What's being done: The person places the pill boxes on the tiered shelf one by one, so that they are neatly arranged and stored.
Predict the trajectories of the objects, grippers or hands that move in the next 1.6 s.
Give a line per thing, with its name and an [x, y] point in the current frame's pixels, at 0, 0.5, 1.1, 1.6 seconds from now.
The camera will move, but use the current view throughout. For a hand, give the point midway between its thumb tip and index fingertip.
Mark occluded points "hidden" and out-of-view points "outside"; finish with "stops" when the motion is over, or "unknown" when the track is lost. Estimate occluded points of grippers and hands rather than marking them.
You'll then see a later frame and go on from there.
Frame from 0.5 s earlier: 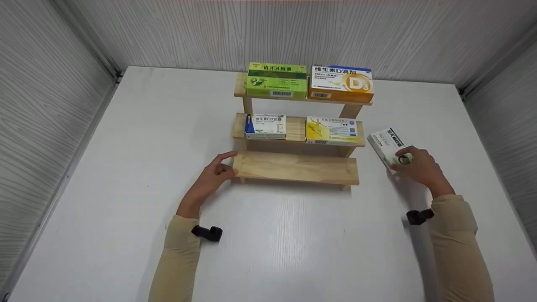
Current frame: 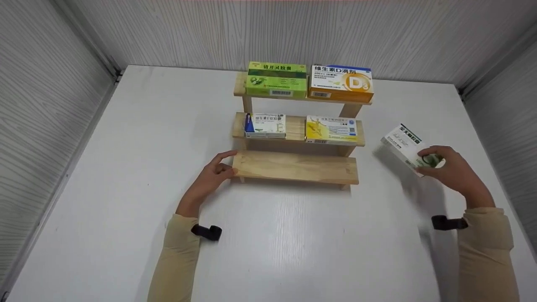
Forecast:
white and green pill box: [412, 149] [417, 152] [389, 150] [318, 163]
right hand: [412, 158] [426, 164] [400, 163] [333, 171]

